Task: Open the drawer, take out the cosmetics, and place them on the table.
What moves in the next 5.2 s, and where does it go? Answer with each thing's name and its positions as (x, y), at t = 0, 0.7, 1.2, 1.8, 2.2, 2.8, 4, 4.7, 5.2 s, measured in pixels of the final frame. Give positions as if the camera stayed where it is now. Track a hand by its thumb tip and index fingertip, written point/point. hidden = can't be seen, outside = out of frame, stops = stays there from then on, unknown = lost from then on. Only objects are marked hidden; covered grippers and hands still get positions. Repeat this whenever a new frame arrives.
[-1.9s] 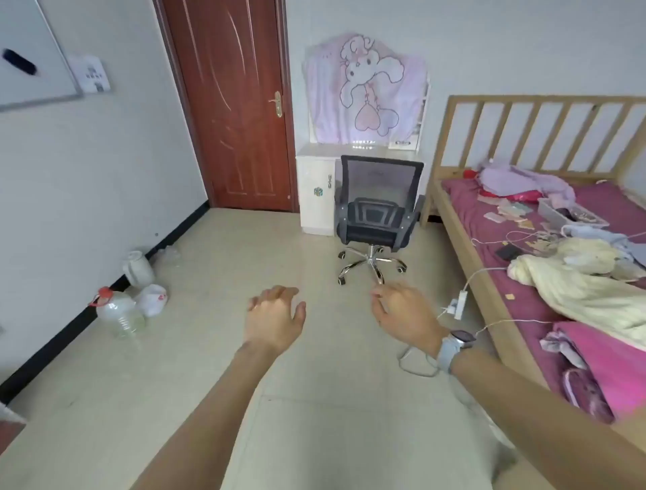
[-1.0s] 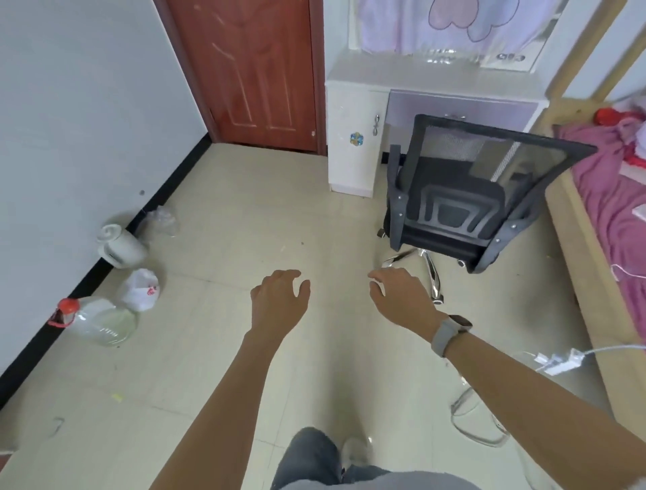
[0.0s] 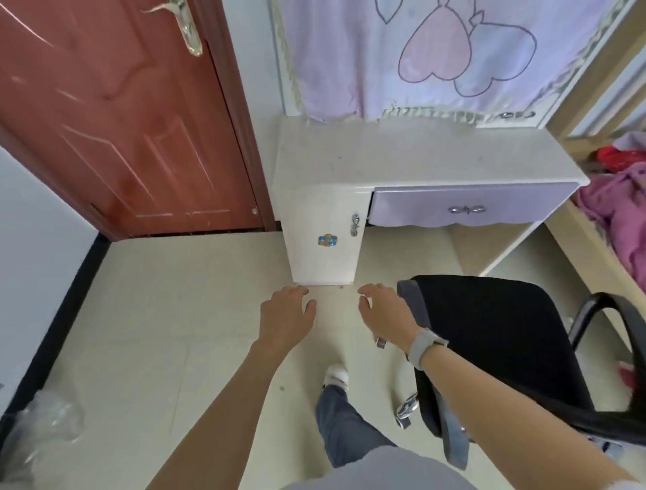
lilac-fronted drawer: (468, 205) (468, 205) (467, 202) (471, 209) (469, 206) (472, 218) (463, 222) stops
beige foundation bottle with black cap: hidden hidden hidden hidden hidden hidden (415, 226) (409, 228) (408, 191)
square silver compact: hidden hidden hidden hidden hidden (442, 229) (442, 229) (442, 233) (446, 208)
long black makeup brush: hidden hidden hidden (443, 196) (443, 196) (443, 196) (443, 196) (429, 217) (452, 183)
left hand: (310, 302)/(305, 292) (406, 183)/(409, 178) (414, 199)/(421, 189) (422, 207)/(423, 201) (423, 209)/(423, 202) (428, 227)/(429, 219) (410, 235)/(408, 230) (405, 233)/(405, 231) (408, 201)/(409, 195)
right hand: (363, 300)/(358, 292) (441, 203)/(441, 198) (461, 222)/(461, 214) (465, 226)/(465, 222) (470, 207)/(468, 203) (479, 226)/(476, 219) (438, 228)/(441, 215) (441, 226)/(441, 221) (452, 200)/(452, 197)

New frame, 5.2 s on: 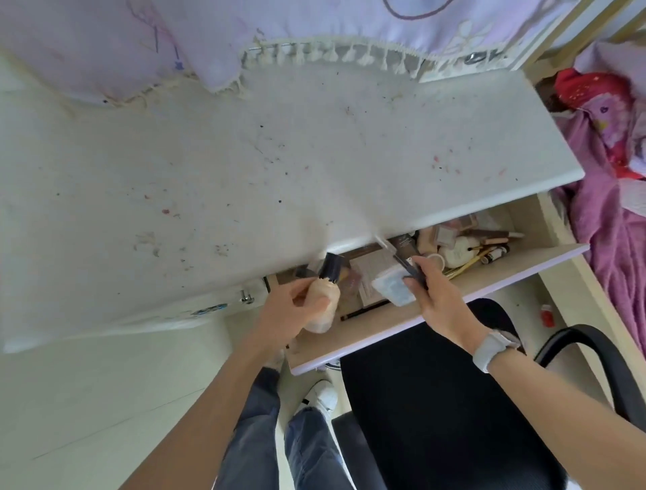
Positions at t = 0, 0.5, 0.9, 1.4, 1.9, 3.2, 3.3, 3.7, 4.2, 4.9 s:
beige foundation bottle with black cap: (323, 297) (151, 170) (108, 130) (100, 134) stops
square silver compact: (394, 285) (252, 182) (174, 153) (171, 145) stops
long black makeup brush: (404, 263) (271, 139) (197, 123) (204, 130) (204, 144) stops
yellow powder brush: (309, 288) (309, 288) (309, 288) (309, 288) (309, 288) (346, 279) (348, 278) (350, 299) (335, 176) (231, 107)
small square pink blush compact: hidden hidden hidden hidden hidden (346, 292) (348, 292) (349, 256) (351, 196) (268, 122)
short black makeup brush: (363, 310) (363, 310) (363, 310) (363, 310) (363, 310) (365, 325) (368, 325) (388, 288) (392, 192) (288, 107)
left hand: (326, 298)/(325, 276) (149, 156)/(145, 157) (111, 123)/(103, 125) (102, 139)/(78, 133) (235, 230)/(235, 209) (331, 296)/(340, 272) (333, 294)/(345, 271) (350, 300)/(346, 295) (349, 197)/(331, 205) (242, 133)/(228, 107)
right hand: (402, 274)/(402, 269) (263, 159)/(257, 164) (184, 127)/(188, 131) (208, 144)/(213, 123) (303, 210)/(288, 194) (371, 311)/(368, 313) (373, 312)/(370, 313) (393, 282)/(387, 279) (388, 190)/(382, 183) (282, 105)/(284, 108)

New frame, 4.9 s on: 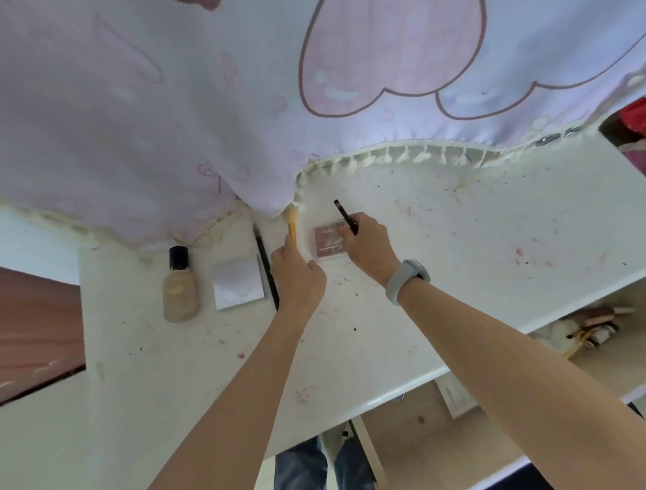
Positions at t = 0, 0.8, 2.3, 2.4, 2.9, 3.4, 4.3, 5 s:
yellow powder brush: (293, 230) (296, 233) (301, 248) stops
short black makeup brush: (347, 218) (353, 231) stops
flat white box with printed label: (456, 394) (456, 394) (481, 384) (484, 387) (534, 402) (438, 254) (405, 208) (405, 211)
brown foundation tube with black cap: hidden hidden (524, 363) (531, 367) (579, 367) (517, 256) (447, 197) (450, 202)
left hand: (308, 259)/(290, 232) (333, 269)/(324, 239) (461, 386)/(445, 348) (460, 383)/(448, 351) (506, 387)/(506, 363) (416, 269)/(409, 250) (415, 244)/(380, 214) (422, 433)/(420, 396)
right hand: (344, 222)/(343, 221) (378, 247)/(357, 232) (535, 377)/(548, 362) (541, 379)/(553, 368) (595, 384)/(598, 378) (524, 273)/(536, 267) (456, 225)/(474, 198) (485, 379)/(485, 379)

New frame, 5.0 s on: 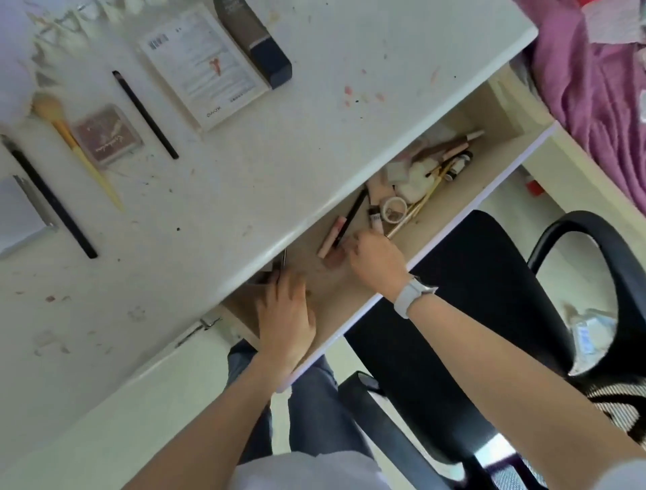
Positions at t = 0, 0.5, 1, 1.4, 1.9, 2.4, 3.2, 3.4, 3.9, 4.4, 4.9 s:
dark grey palette with label: (271, 269) (289, 276) (293, 272) (312, 284) (151, 312) outside outside stops
black pencil and pink lip tubes bunch: (338, 237) (344, 235) (351, 231) (368, 250) (240, 265) (31, 304) (45, 284) (35, 283) (39, 278) stops
left hand: (304, 307)/(299, 277) (286, 313)/(280, 286) (307, 298)/(266, 268) (302, 301)/(293, 279) (167, 312)/(157, 298) outside (1, 322)/outside (17, 328)/outside (19, 336)/outside (244, 308)/(243, 275) (359, 245)/(355, 230)
right hand: (350, 241)/(356, 242) (339, 234)/(359, 238) (347, 242)/(351, 234) (356, 246)/(363, 252) (240, 270)/(251, 273) (68, 311)/(63, 320) (40, 287)/(69, 273) (46, 272)/(45, 243) (58, 272)/(47, 248) (326, 278)/(320, 262) (399, 216)/(374, 196)

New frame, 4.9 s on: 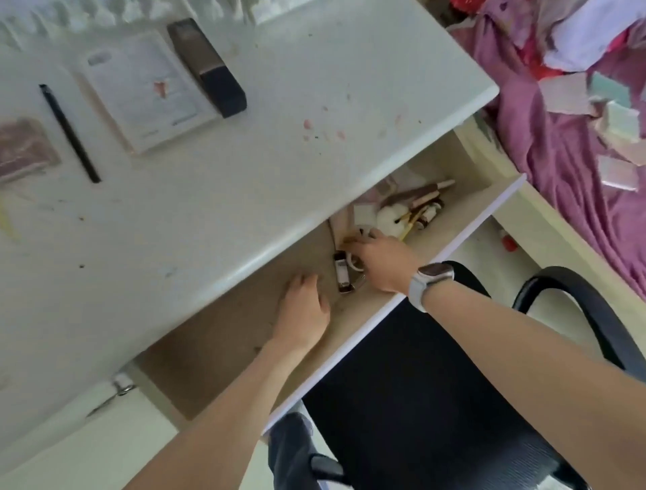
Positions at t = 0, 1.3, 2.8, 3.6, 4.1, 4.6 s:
small white stick with black cap: (342, 272) (29, 265) outside stops
small round white compact: (356, 259) (122, 253) (9, 229) stops
silver pen and thin gold brush bunch: (371, 269) (371, 269) (371, 269) (381, 265) (347, 292) (146, 257)
white oval bottle: (391, 220) (391, 220) (391, 220) (383, 240) (366, 246) (250, 226)
left hand: (320, 291)/(317, 274) (36, 265)/(38, 258) (331, 289)/(332, 271) (366, 274)/(364, 278) (332, 305)/(336, 306) (158, 277)/(164, 279)
right hand: (366, 260)/(339, 238) (121, 229)/(132, 219) (397, 249)/(391, 236) (391, 239)/(392, 217) (371, 255)/(376, 232) (248, 222)/(267, 209)

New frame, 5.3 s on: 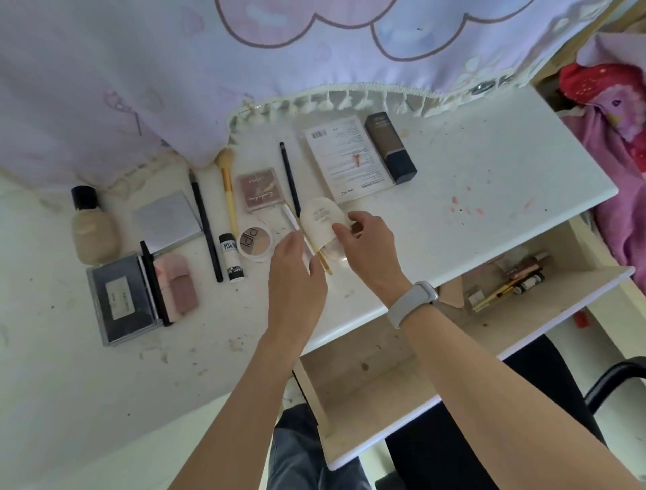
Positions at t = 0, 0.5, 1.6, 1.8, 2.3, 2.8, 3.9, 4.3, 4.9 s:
peach cosmetic tube: (451, 293) (451, 293) (445, 283) (448, 281) (460, 297) (466, 291) (368, 239) (362, 227) (355, 226)
pink and brown lip pencils bunch: (525, 267) (525, 267) (534, 265) (523, 264) (519, 272) (525, 285) (388, 224) (380, 219) (379, 220)
left hand: (312, 252)/(306, 227) (342, 282)/(343, 254) (441, 314)/(434, 289) (437, 320)/(436, 296) (438, 312)/(445, 291) (459, 312)/(457, 287) (381, 284)/(372, 250) (373, 269)/(361, 236) (461, 333)/(464, 316)
right hand: (336, 221)/(346, 213) (390, 270)/(378, 251) (526, 287)/(518, 267) (519, 281)/(518, 260) (531, 276)/(517, 270) (525, 287)/(512, 274) (407, 225)/(391, 203) (395, 230)/(381, 213) (521, 308)/(501, 290)

